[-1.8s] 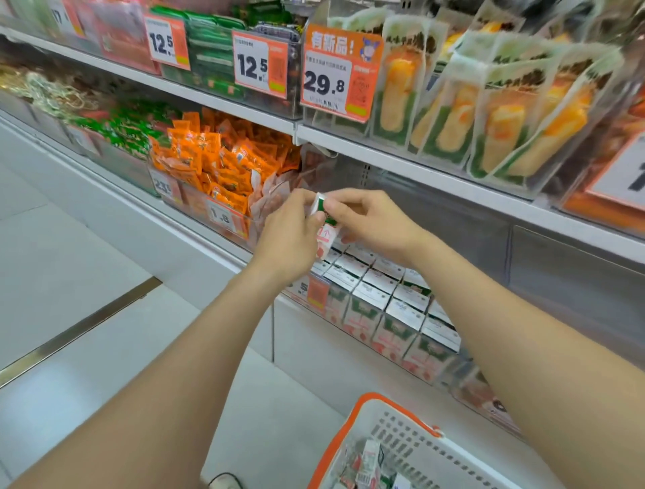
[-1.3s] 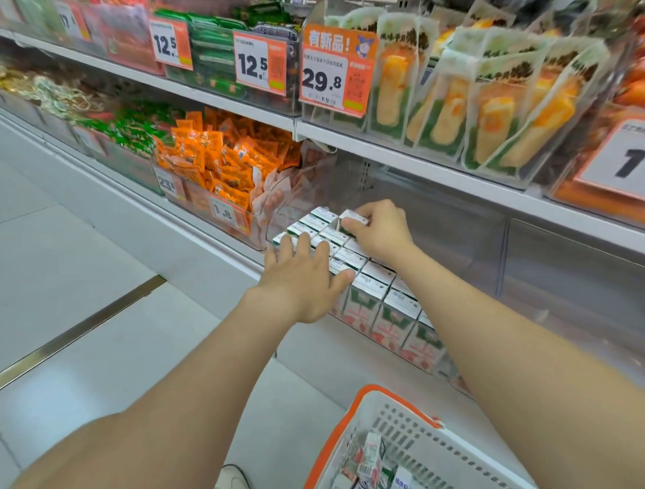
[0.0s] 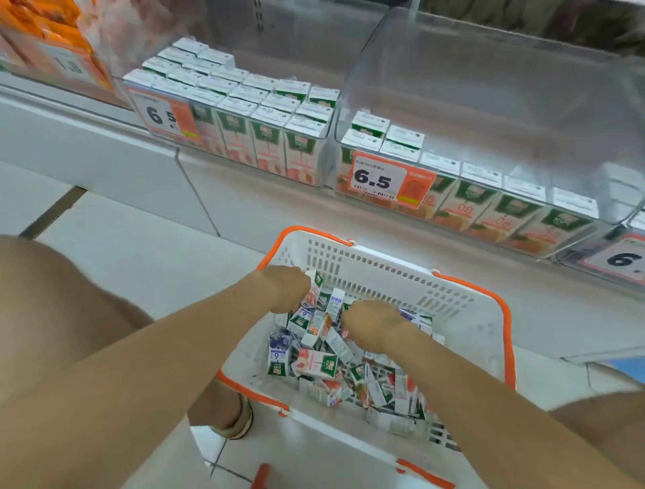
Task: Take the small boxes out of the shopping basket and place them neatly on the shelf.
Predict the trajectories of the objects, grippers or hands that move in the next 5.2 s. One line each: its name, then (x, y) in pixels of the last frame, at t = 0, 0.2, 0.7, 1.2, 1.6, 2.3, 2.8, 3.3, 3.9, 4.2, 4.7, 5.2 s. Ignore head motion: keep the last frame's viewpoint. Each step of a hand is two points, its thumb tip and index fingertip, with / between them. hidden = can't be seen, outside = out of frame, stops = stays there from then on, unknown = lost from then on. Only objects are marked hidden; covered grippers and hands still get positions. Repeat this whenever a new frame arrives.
orange juice carton: (316, 328) (316, 328) (319, 322) (322, 315) (317, 235) (205, 33) (191, 56) (235, 52) (436, 65) (462, 132) (436, 147) (440, 149)
peach juice carton: (315, 364) (315, 364) (315, 364) (360, 320) (362, 262) (244, 21) (244, 65) stops
left hand: (280, 293)/(289, 300) (292, 300)/(304, 301) (324, 329)/(322, 318) (336, 297)/(333, 286) (332, 216)/(331, 213) (193, 13)/(172, 9) (177, 68)/(159, 63) (223, 53)/(225, 54) (369, 89)/(379, 84) (396, 163)/(406, 147) (402, 190)/(399, 180) (340, 318)/(337, 323)
right hand: (366, 325)/(364, 331) (342, 356)/(351, 346) (335, 387)/(343, 368) (366, 326)/(348, 300) (367, 225)/(349, 224) (265, 32)/outside (249, 66)/(252, 51) (256, 25)/outside (467, 47)/(479, 10) (468, 127)/(466, 97) (470, 140)/(447, 131) (435, 329)/(434, 340)

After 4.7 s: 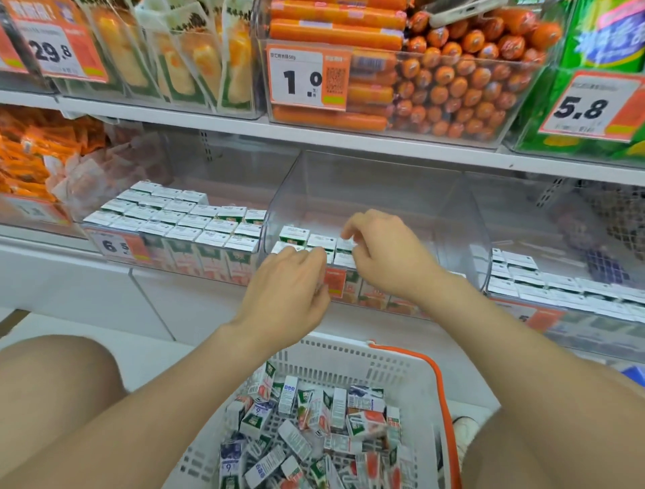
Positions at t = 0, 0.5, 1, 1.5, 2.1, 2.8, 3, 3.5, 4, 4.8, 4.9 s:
peach juice carton: (317, 410) (317, 410) (317, 410) (323, 410) (318, 397) (367, 269) (371, 259) (417, 248) (494, 263) (437, 261) (414, 257)
grape juice carton: (365, 399) (365, 399) (365, 399) (359, 393) (356, 400) (406, 283) (417, 266) (457, 262) (589, 235) hidden hidden
left hand: (320, 287)/(314, 281) (296, 410)/(293, 417) (304, 420)/(317, 405) (292, 425)/(324, 410) (319, 377)/(312, 390) (346, 241)/(365, 246) (361, 278)/(377, 240) (424, 246)/(421, 239) (496, 267)/(497, 245) (445, 254)/(440, 237) (423, 249)/(420, 233)
right hand: (362, 244)/(347, 238) (381, 406)/(379, 417) (380, 404)/(377, 401) (362, 403)/(370, 401) (351, 378)/(366, 376) (403, 234)/(402, 251) (423, 220)/(419, 238) (485, 217)/(485, 252) (602, 239)/(616, 215) (453, 233)/(442, 227) (423, 234)/(412, 228)

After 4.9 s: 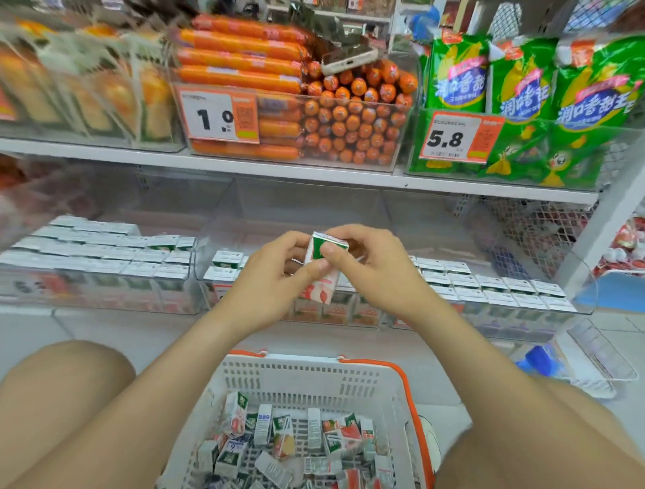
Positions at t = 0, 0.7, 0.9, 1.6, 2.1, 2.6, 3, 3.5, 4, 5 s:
peach juice carton: (322, 268) (121, 213) (127, 210) (139, 229) (139, 229) hidden hidden hidden hidden hidden
peach juice carton: (235, 413) (235, 413) (235, 413) (235, 413) (235, 413) (235, 413) (224, 402) (234, 417) (243, 386) (433, 260)
grape juice carton: (263, 424) (263, 424) (263, 424) (263, 424) (263, 424) (263, 424) (252, 429) (265, 424) (279, 384) (486, 237)
left hand: (328, 260)/(326, 246) (126, 304)/(108, 247) (121, 302)/(107, 246) (126, 300)/(110, 259) (191, 432)/(198, 425) (216, 427)/(226, 406) (230, 411)/(229, 406) (230, 430)/(241, 397) (253, 363)/(253, 352) (429, 251)/(428, 234)
right hand: (327, 247)/(321, 242) (126, 212)/(129, 193) (133, 210)/(135, 191) (133, 222)/(132, 215) (240, 402)/(244, 411) (275, 428)/(260, 415) (258, 436)/(260, 419) (266, 423)/(267, 399) (272, 357)/(273, 365) (499, 241)/(495, 217)

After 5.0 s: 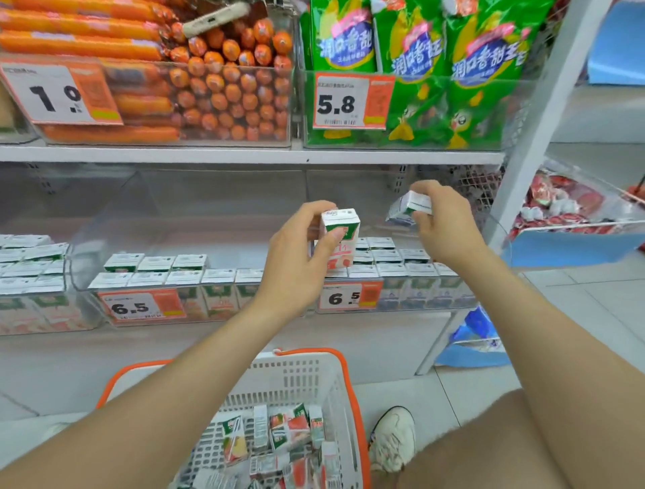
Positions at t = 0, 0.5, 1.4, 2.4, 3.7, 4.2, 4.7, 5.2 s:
peach juice carton: (340, 239) (344, 251) (91, 245) (23, 242) hidden hidden hidden hidden
grape juice carton: (407, 210) (407, 241) hidden hidden hidden hidden hidden hidden
peach juice carton: (213, 480) (213, 480) hidden hidden (204, 482) (204, 451) (194, 417) (113, 379)
grape juice carton: (165, 474) (165, 474) (165, 474) (165, 474) hidden (176, 449) (162, 421) (82, 371)
left hand: (336, 230)/(335, 211) (345, 243)/(345, 224) (69, 217)/(61, 248) (15, 298)/(1, 280) (150, 486)/(168, 450) (170, 458)/(173, 435) (159, 395)/(169, 394) (94, 333)/(89, 344)
right hand: (420, 213)/(416, 189) (416, 244)/(400, 235) (82, 220)/(97, 201) (47, 244)/(40, 245) (224, 485)/(223, 473) (215, 464)/(220, 446) (186, 395)/(205, 401) (123, 353)/(136, 354)

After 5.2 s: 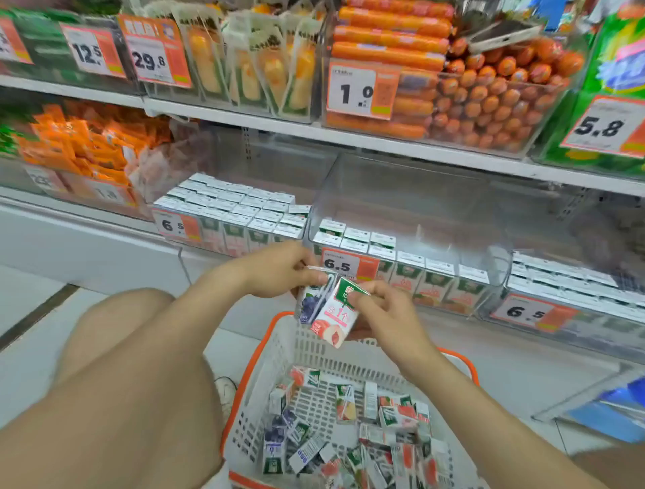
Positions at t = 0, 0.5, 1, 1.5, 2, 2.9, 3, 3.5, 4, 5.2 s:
peach juice carton: (338, 313) (290, 168) (288, 181) hidden hidden hidden hidden hidden hidden hidden
grape juice carton: (314, 299) (249, 207) (253, 216) (259, 216) (340, 212) (641, 232) outside (629, 281) outside hidden
peach juice carton: hidden hidden hidden hidden hidden hidden hidden hidden (451, 464) (376, 460)
peach juice carton: hidden hidden hidden hidden hidden hidden hidden hidden (418, 472) (340, 465)
left hand: (327, 274)/(317, 281) (247, 175)/(245, 192) (255, 183)/(247, 207) (263, 186)/(248, 209) (351, 190)/(331, 203) (558, 254)/(565, 243) (580, 271)/(576, 258) (574, 308)/(555, 285) (458, 307)/(467, 309) (327, 479)/(338, 458)
right hand: (351, 296)/(351, 299) (286, 177)/(292, 154) (300, 181)/(298, 176) (296, 196)/(295, 196) (325, 231)/(345, 188) (638, 234)/(641, 214) outside (637, 287)/(612, 269) (501, 343)/(511, 358) (395, 471)/(378, 454)

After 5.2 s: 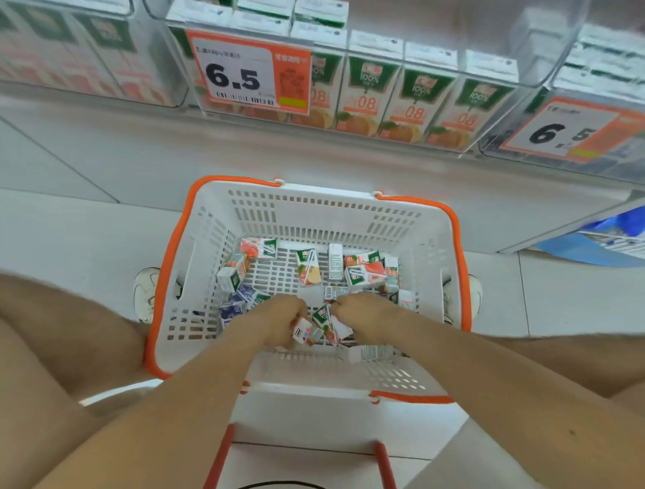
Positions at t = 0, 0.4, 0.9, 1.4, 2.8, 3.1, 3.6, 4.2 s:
peach juice carton: (339, 325) (356, 267) (376, 155) (318, 31) outside outside outside outside
peach juice carton: (303, 330) (302, 266) (253, 167) outside outside outside outside outside
left hand: (289, 347)/(300, 325) (317, 253)/(311, 232) (268, 193)/(284, 149) (226, 39)/outside outside outside outside outside
right hand: (359, 328)/(342, 314) (353, 240)/(349, 247) (348, 99)/(359, 82) (322, 7)/outside outside outside outside outside

